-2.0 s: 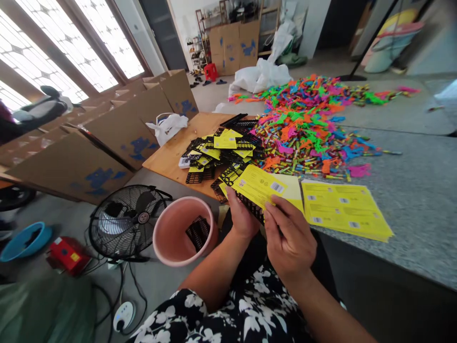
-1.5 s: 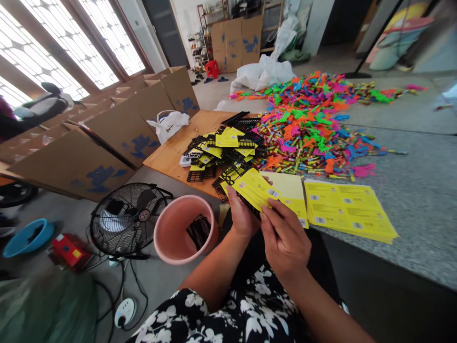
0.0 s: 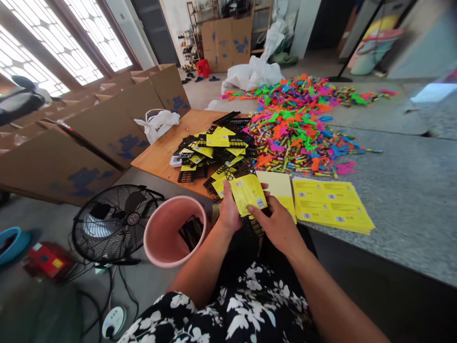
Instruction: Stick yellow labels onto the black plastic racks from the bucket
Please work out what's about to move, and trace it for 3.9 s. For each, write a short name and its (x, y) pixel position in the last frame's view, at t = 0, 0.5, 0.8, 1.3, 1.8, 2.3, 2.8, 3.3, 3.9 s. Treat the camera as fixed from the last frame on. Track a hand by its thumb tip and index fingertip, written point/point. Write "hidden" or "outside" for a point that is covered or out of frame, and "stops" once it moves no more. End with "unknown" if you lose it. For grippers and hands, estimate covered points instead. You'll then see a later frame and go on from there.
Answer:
black plastic rack: (251, 204) (268, 204) (266, 191) (255, 121) stops
yellow label: (248, 193) (267, 211) (264, 195) (252, 121) stops
pale yellow label backing sheet: (277, 193) (277, 193) (277, 193) (271, 193) (293, 224) (298, 222) (294, 234) (303, 238) (300, 231)
yellow label: hidden hidden hidden (268, 203) (309, 240) (322, 232) hidden hidden hidden
left hand: (225, 179)/(255, 178) (261, 198)/(271, 198) (254, 176)/(259, 185) (254, 183)/(247, 180) (265, 188)/(260, 178) (279, 196)/(273, 201) (289, 195)/(289, 205) (299, 211)/(303, 204) (302, 209)/(304, 202)
right hand: (250, 205)/(257, 197) (281, 186)/(272, 195) (284, 193)/(271, 201) (280, 218)/(272, 207) (318, 212)/(315, 222) (348, 195)/(339, 187) (291, 204)/(292, 194) (309, 199)/(300, 200) (313, 200)/(302, 196)

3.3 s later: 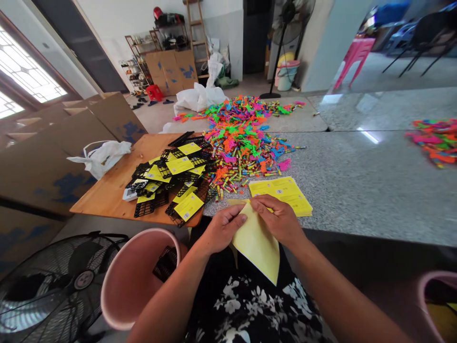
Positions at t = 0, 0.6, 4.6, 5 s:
pale yellow label backing sheet: (257, 240) (254, 234) (245, 191) (245, 191)
black plastic rack: hidden hidden (162, 263) (135, 254)
left hand: (248, 217)/(254, 208) (250, 214)/(254, 206) (162, 257)/(164, 257) (126, 265)/(144, 241)

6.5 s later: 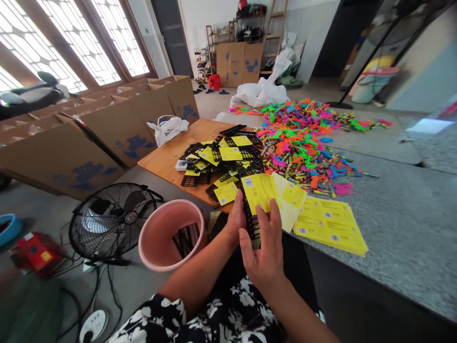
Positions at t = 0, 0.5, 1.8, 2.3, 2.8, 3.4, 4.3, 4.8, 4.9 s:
yellow label: (260, 192) (258, 194) (253, 198) (262, 209) (265, 211) (269, 214) (270, 217) (265, 224) (265, 223)
black plastic rack: (251, 213) (250, 213) (253, 210) (264, 217) (266, 217) (269, 212) (270, 214) (268, 212) (268, 211)
right hand: (243, 231)/(260, 207) (240, 232)/(253, 209) (260, 210)/(275, 193) (277, 200)/(281, 195) (280, 200)/(283, 204) (271, 213)/(265, 211) (266, 229)/(263, 215) (274, 206)/(272, 218) (270, 209)/(270, 216)

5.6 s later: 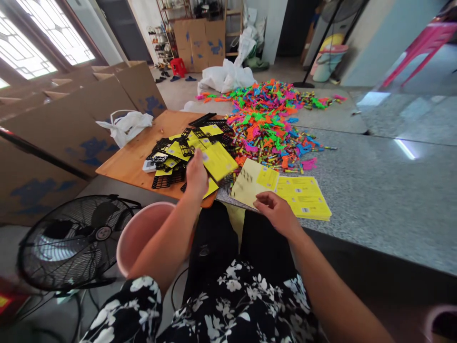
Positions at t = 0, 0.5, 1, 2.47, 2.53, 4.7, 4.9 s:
pale yellow label backing sheet: (255, 184) (249, 188) (271, 222) (258, 223) (252, 222) hidden hidden
yellow label: (218, 161) (212, 151) stops
black plastic rack: (221, 167) (214, 151) stops
yellow label: (268, 178) (262, 181) (257, 193) (274, 205) (274, 204) hidden hidden
left hand: (201, 147)/(211, 156) (219, 173)/(215, 168) (245, 190)/(243, 190) (240, 210)/(246, 203) (233, 208)/(239, 201) (153, 225)/(161, 229) (136, 223)/(156, 220)
right hand: (251, 207)/(253, 199) (260, 212)/(255, 207) (293, 221)/(289, 214) (282, 197)/(281, 205) (287, 196)/(288, 205) unknown

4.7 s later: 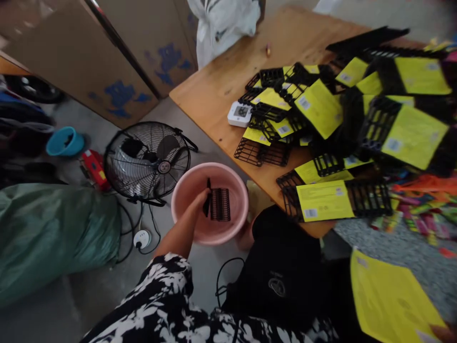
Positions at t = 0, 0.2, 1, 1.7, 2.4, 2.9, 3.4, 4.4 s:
yellow label: hidden hidden outside (435, 313) (395, 284) (390, 281) (401, 296) (435, 216)
black plastic rack: (208, 197) (208, 200) (362, 296) (350, 294) (377, 315) (379, 307) (389, 318) (435, 251)
left hand: (209, 186)/(214, 192) (199, 188)/(218, 190) (392, 271)/(425, 305) (377, 263)/(404, 289) (405, 309)/(401, 288) (401, 315)/(383, 283) (437, 340)/(410, 303) outside

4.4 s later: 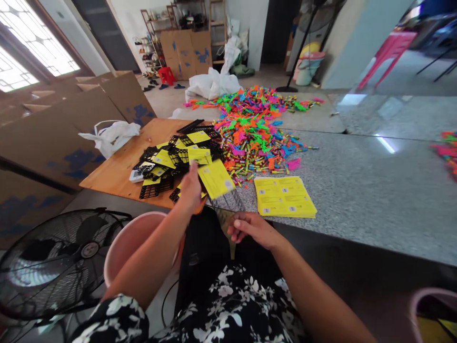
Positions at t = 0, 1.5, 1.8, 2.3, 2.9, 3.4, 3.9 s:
yellow label: (216, 178) (210, 150) stops
black plastic rack: (221, 189) (214, 152) stops
sheet of yellow labels: (284, 196) (266, 204) (259, 206) (256, 216) (264, 220) (263, 222) (259, 222)
right hand: (233, 220)/(230, 227) (263, 227)/(262, 224) (255, 221)/(264, 203) (258, 210)/(264, 198) (275, 205)/(267, 207) (274, 204)/(267, 205) (270, 202)/(267, 205)

